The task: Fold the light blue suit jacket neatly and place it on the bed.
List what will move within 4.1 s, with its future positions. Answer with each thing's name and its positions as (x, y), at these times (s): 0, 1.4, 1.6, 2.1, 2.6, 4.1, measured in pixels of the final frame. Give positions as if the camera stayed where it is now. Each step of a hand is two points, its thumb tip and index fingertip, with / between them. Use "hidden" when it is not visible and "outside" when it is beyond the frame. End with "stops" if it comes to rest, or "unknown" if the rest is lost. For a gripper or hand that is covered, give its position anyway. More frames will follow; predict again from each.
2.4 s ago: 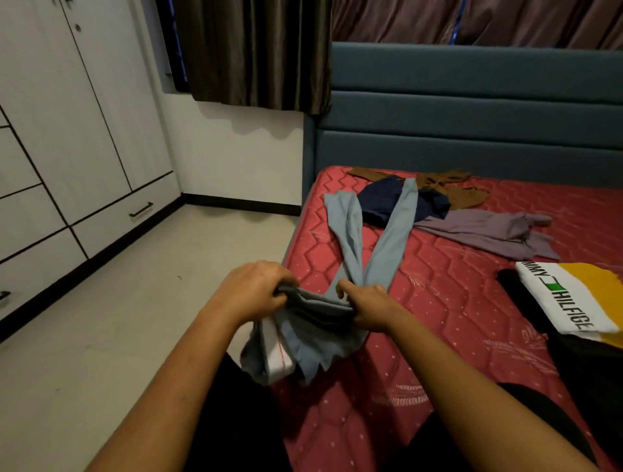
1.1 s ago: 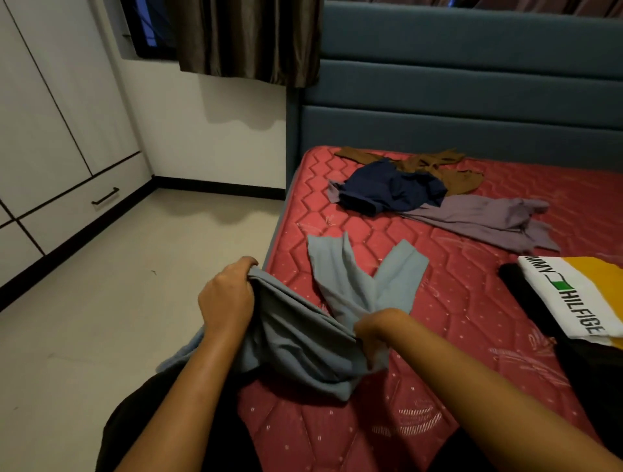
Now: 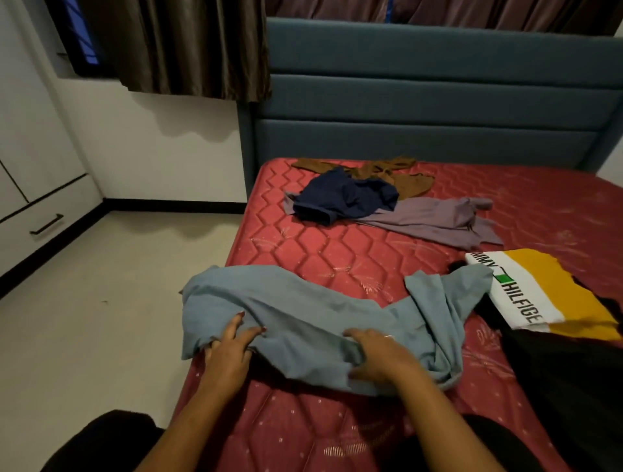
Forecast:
light blue trousers: (321, 331) (345, 188) (364, 239) (352, 330) (368, 329) (404, 333)
left hand: (247, 346)/(264, 327) (273, 198)/(278, 184) (288, 283)/(298, 259) (338, 379)/(341, 339) (386, 388)/(391, 366) (345, 270)/(372, 273)
right hand: (352, 361)/(347, 327) (509, 135)/(507, 133) (558, 229)/(555, 217) (523, 351)/(523, 339) outside/(611, 353) (412, 287)/(403, 238)

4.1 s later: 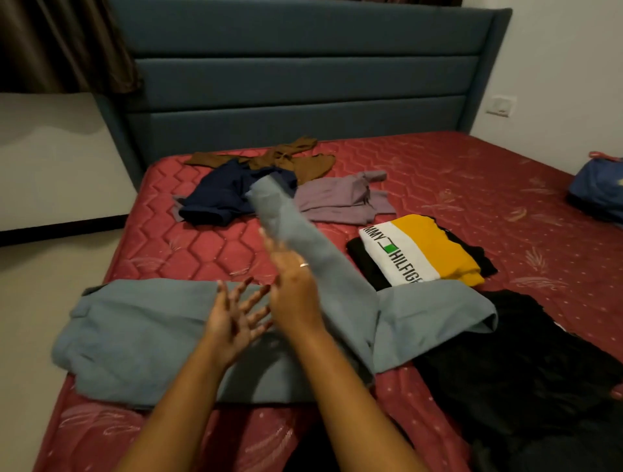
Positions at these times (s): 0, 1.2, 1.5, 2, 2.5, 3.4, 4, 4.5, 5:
light blue trousers: (263, 346) (223, 346) (222, 343) (202, 348) (215, 343) (246, 346) (262, 335) (239, 329) (205, 336)
left hand: (213, 283)/(247, 278) (112, 349)/(111, 330) (122, 351)/(103, 322) (103, 348)/(123, 311) (213, 343)/(211, 313) (342, 346)/(346, 328) (339, 323)/(332, 290) (293, 276)/(296, 268) (89, 322)/(138, 310)
right hand: (273, 290)/(256, 239) (287, 309)/(278, 288) (275, 318)/(275, 292) (214, 337)/(198, 314) (218, 337)/(213, 312) (441, 310)/(451, 319) (469, 304)/(504, 281) (298, 273)/(279, 216) (210, 356)/(207, 328)

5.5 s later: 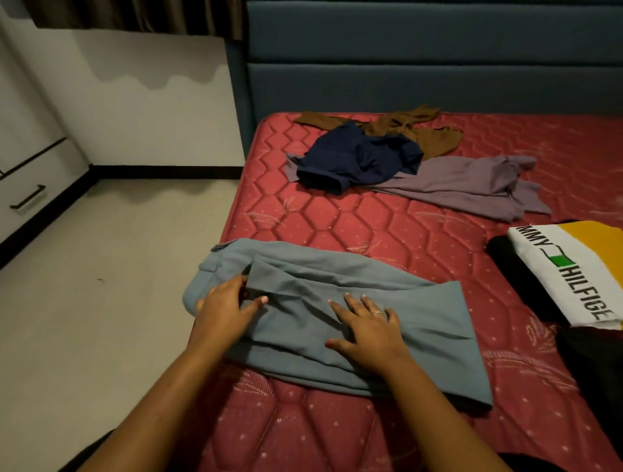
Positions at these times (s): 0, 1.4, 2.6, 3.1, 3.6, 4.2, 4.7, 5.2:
light blue trousers: (326, 316) (330, 321) (379, 317) (370, 323) (364, 321) (362, 329) (370, 327) (323, 312)
left hand: (264, 296)/(248, 287) (266, 306)/(246, 252) (426, 260)/(433, 196) (432, 357)/(440, 313) (420, 330)/(435, 295) (488, 375)/(455, 313) (432, 363)/(416, 315) (266, 289)/(274, 278)
right hand: (326, 338)/(330, 296) (409, 289)/(405, 278) (447, 303)/(463, 287) unknown

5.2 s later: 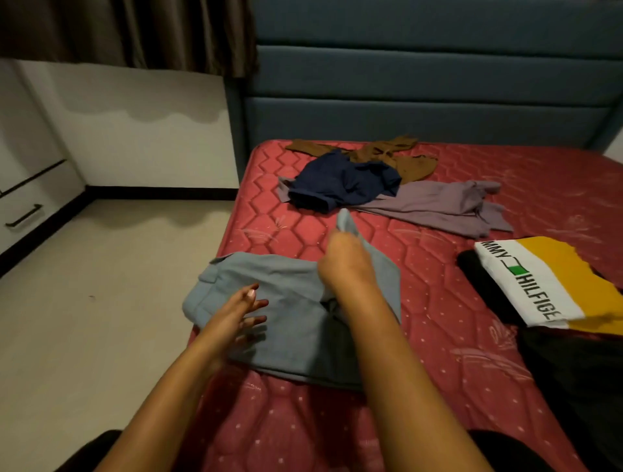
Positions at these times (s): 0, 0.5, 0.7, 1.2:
light blue trousers: (307, 311) (279, 315) stops
left hand: (257, 291)/(264, 282) (237, 311)/(241, 277) (227, 308)/(214, 280) (220, 305)/(206, 313)
right hand: (336, 254)/(339, 226) (280, 318)/(275, 283) (268, 300)/(269, 278) (236, 253)/(244, 256)

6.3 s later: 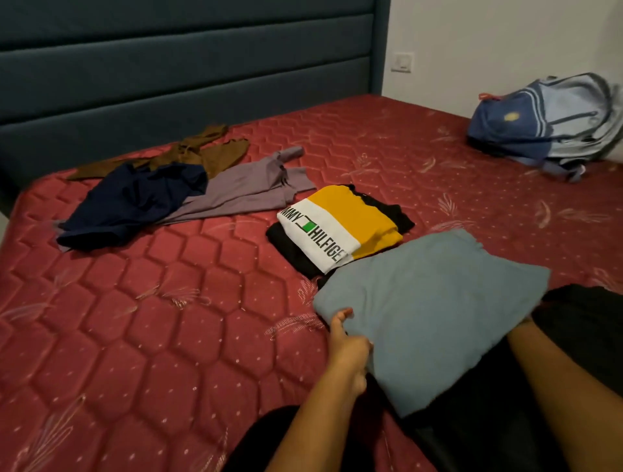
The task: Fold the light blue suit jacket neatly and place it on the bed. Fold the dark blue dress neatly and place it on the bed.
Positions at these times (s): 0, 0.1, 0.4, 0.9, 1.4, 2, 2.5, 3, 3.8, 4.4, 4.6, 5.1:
light blue trousers: (428, 311) (442, 307) (442, 300) outside outside outside outside outside hidden hidden hidden hidden
dark blue garment: (131, 201) (131, 201) (131, 201) (131, 201) (131, 201) (131, 201) (131, 201) (131, 201) (131, 201) (131, 201) (57, 214) outside
left hand: (367, 343)/(356, 305) (381, 341)/(370, 305) (391, 327)/(362, 285) outside/(497, 375) outside/(551, 433) (530, 447)/(491, 385) (529, 443)/(486, 389) (475, 422)/(466, 347) (85, 376)/(64, 355) (87, 294)/(92, 283) (84, 295)/(89, 287) (97, 354)/(85, 328)

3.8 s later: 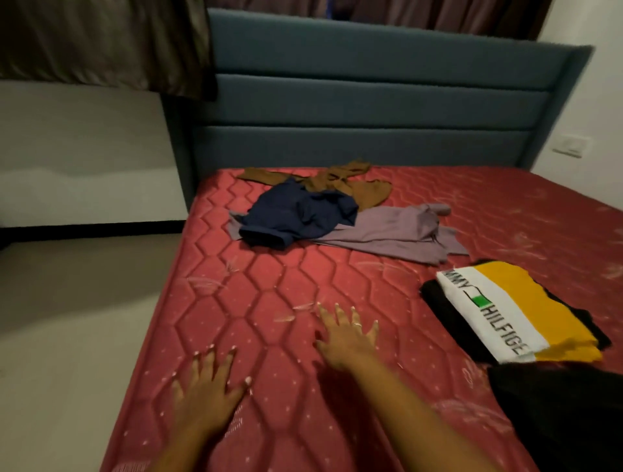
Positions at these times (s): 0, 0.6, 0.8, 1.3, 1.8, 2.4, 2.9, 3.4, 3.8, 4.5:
dark blue garment: (294, 212) (294, 212) (301, 214) (286, 250) (267, 317) (267, 339) (272, 332) (275, 337) (259, 349) (278, 403)
left hand: (254, 371)/(233, 339) (248, 286)/(248, 276) (246, 286)/(245, 278) (249, 347)/(245, 318) outside outside/(184, 453) (248, 461)/(218, 394) outside/(235, 421) outside/(191, 441) outside
right hand: (308, 337)/(317, 302) (269, 255)/(274, 240) (275, 258)/(280, 245) (259, 348)/(255, 332) outside/(245, 471) outside/(233, 470) (267, 400)/(267, 384) (224, 454)/(233, 424) outside (286, 433)/(273, 407)

